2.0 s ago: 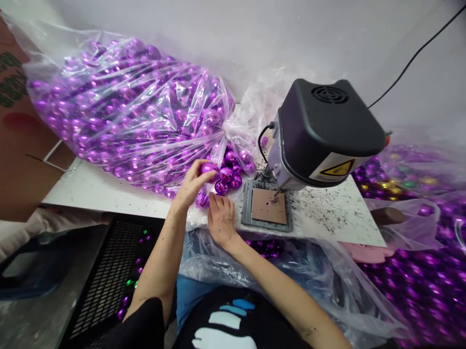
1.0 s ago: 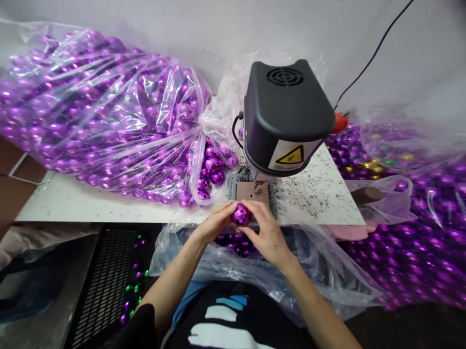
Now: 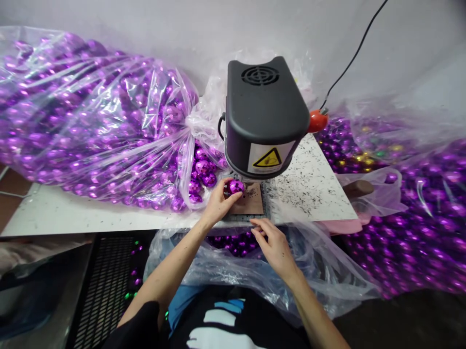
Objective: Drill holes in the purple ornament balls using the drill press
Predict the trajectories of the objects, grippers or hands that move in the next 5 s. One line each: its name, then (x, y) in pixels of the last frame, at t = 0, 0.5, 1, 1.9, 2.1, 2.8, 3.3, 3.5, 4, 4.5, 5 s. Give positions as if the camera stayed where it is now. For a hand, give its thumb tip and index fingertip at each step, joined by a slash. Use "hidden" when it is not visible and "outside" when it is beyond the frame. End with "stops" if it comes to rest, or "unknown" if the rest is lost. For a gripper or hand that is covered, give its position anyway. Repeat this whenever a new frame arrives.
red drill press feed handle: (317, 121) (317, 121) (312, 127) (306, 199) (302, 201) (293, 203) (320, 123) stops
purple ornament ball: (236, 188) (246, 195) (248, 195) (248, 195) (248, 194) (248, 194) (247, 216) hidden hidden hidden hidden
purple ornament ball: hidden hidden hidden hidden hidden hidden (208, 180) (208, 180) (209, 174) (237, 190) (246, 195)
left hand: (242, 192)/(235, 182) (249, 200)/(247, 189) (253, 197)/(247, 187) (253, 198)/(248, 187) (253, 198)/(249, 189) (254, 199)/(247, 188) (256, 222)/(251, 205) (255, 242)/(247, 210) (216, 174)/(213, 165) (239, 189)/(237, 182) (253, 200)/(246, 188)
right hand: (253, 228)/(248, 222) (264, 222)/(258, 215) (323, 111)/(305, 117) (294, 188)/(292, 182) (290, 192)/(288, 183) (283, 197)/(276, 190) (308, 102)/(302, 124) (311, 106)/(305, 126) (304, 104)/(306, 126) (311, 104)/(304, 124) (306, 105)/(308, 126)

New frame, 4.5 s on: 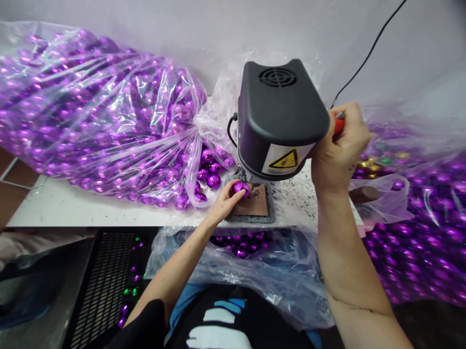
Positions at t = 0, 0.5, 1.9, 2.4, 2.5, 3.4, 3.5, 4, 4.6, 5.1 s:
red drill press feed handle: (338, 125) (337, 126) (314, 213) (330, 202) (350, 165) (338, 125) (335, 124) (332, 125) (338, 126) (333, 198)
purple ornament ball: (242, 190) (251, 195) (252, 196) (252, 196) (252, 196) hidden hidden hidden hidden hidden
purple ornament ball: (213, 181) (213, 181) (213, 181) (213, 181) (213, 181) (216, 176) (220, 177) (245, 191) (252, 195) (252, 195)
left hand: (245, 189)/(243, 182) (258, 201)/(252, 188) (258, 201)/(252, 188) (259, 201)/(252, 188) (259, 202)/(252, 188) (219, 182)/(221, 170) (227, 184)/(224, 169) (251, 195)/(246, 184) (256, 201)/(251, 187) (256, 200)/(252, 188)
right hand: (329, 106)/(318, 127) (323, 107)/(322, 128) (293, 196)/(291, 190) (309, 187)/(303, 181) (321, 151)/(316, 156) (315, 106)/(319, 125) (315, 105)/(318, 124) (320, 100)/(318, 124) (316, 106)/(319, 123) (309, 179)/(312, 175)

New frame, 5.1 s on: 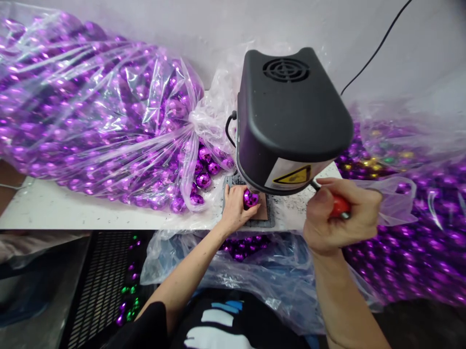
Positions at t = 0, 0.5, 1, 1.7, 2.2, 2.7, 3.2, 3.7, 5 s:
red drill press feed handle: (339, 207) (322, 218) (314, 218) (359, 143) (356, 141) (352, 129) (351, 130) (352, 128) (315, 218)
purple ornament ball: (251, 199) (252, 200) (251, 198) (249, 228) hidden hidden hidden hidden hidden
purple ornament ball: hidden hidden hidden hidden (197, 178) (230, 197) (246, 197) (251, 197) (252, 199)
left hand: (255, 203)/(251, 190) (255, 204)/(253, 191) (256, 204)/(252, 190) (256, 236)/(255, 217) (206, 185)/(210, 177) (236, 203)/(233, 188) (249, 205)/(249, 190) (258, 201)/(252, 191) (256, 203)/(253, 191)
right hand: (316, 190)/(320, 186) (303, 201)/(301, 208) (295, 205)/(292, 205) (341, 115)/(332, 134) (341, 116)/(335, 134) (334, 107)/(331, 128) (334, 105)/(332, 126) (332, 106)/(330, 127) (299, 205)/(295, 203)

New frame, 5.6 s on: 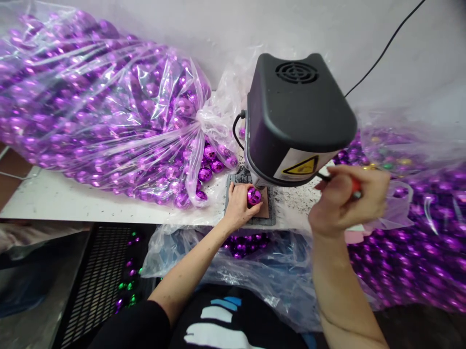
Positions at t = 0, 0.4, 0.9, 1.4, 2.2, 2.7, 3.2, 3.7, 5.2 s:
red drill press feed handle: (353, 186) (357, 131) (355, 129) (355, 128) (354, 127) (355, 128) (334, 205) (322, 213) (355, 130)
purple ornament ball: (254, 197) (255, 240) hidden hidden hidden hidden hidden hidden hidden
purple ornament ball: hidden hidden (203, 165) (238, 195) (252, 195) (254, 196) (254, 196) (254, 196) hidden
left hand: (259, 201)/(255, 189) (262, 254)/(262, 230) (205, 176)/(212, 173) (243, 198)/(242, 185) (255, 201)/(253, 189) (260, 198)/(254, 190) (258, 199)/(254, 189) (259, 200)/(255, 190) (228, 178)/(223, 172)
right hand: (332, 173)/(326, 166) (342, 106)/(335, 129) (343, 106)/(337, 128) (347, 101)/(334, 126) (345, 103)/(337, 127) (345, 104)/(334, 126) (311, 193)/(313, 193) (305, 200)/(303, 203) (344, 107)/(339, 130)

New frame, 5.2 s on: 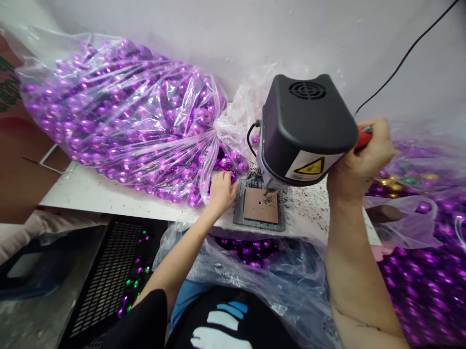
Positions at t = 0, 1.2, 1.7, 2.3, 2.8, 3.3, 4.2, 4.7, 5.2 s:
red drill press feed handle: (363, 138) (363, 137) (363, 135) (371, 149) (341, 208) (330, 214) (368, 142) (367, 138) (368, 138)
purple ornament ball: (230, 178) (258, 199) (264, 200) (264, 200) (264, 201) (264, 200) (262, 203) hidden hidden
left hand: (239, 181)/(235, 176) (260, 207)/(261, 191) (266, 206)/(265, 195) (270, 204)/(265, 193) (269, 203)/(265, 194) (269, 204)/(265, 195) (269, 207)/(264, 197) (233, 187)/(231, 177) (220, 183)/(215, 166)
right hand: (353, 117)/(349, 138) (352, 116)/(349, 137) (351, 118)/(348, 136) (365, 133)/(346, 145) (319, 197)/(329, 191) (313, 205)/(312, 199) (356, 123)/(347, 141) (345, 119)/(348, 137) (349, 120)/(347, 136)

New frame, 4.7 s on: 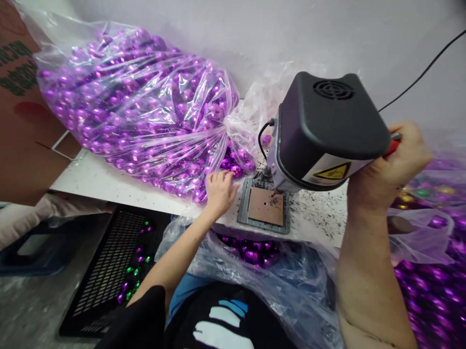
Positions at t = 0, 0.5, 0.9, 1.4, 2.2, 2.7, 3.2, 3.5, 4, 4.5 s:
red drill press feed handle: (392, 144) (394, 145) (393, 144) (393, 144) (394, 144) (394, 143) (391, 143) (391, 143) (390, 143) (386, 192)
purple ornament ball: (225, 176) (224, 176) (229, 184) (232, 190) (237, 202) (254, 205) (254, 201) (261, 198) (269, 202) (269, 201)
left hand: (240, 186)/(238, 175) (229, 180)/(224, 164) (222, 176)/(232, 181) (226, 184)/(235, 180) (247, 209)/(241, 193) (263, 212)/(255, 197) (253, 197)/(254, 196) (269, 203)/(263, 191) (276, 208)/(272, 194) (275, 208)/(270, 195)
right hand: (370, 123)/(370, 142) (375, 124)/(369, 142) (372, 125)/(369, 142) (375, 124)/(373, 142) (377, 123)/(372, 142) (375, 122)/(371, 140) (381, 118)/(372, 143) (386, 118)/(372, 143) (382, 118)/(371, 140) (368, 175)/(361, 177)

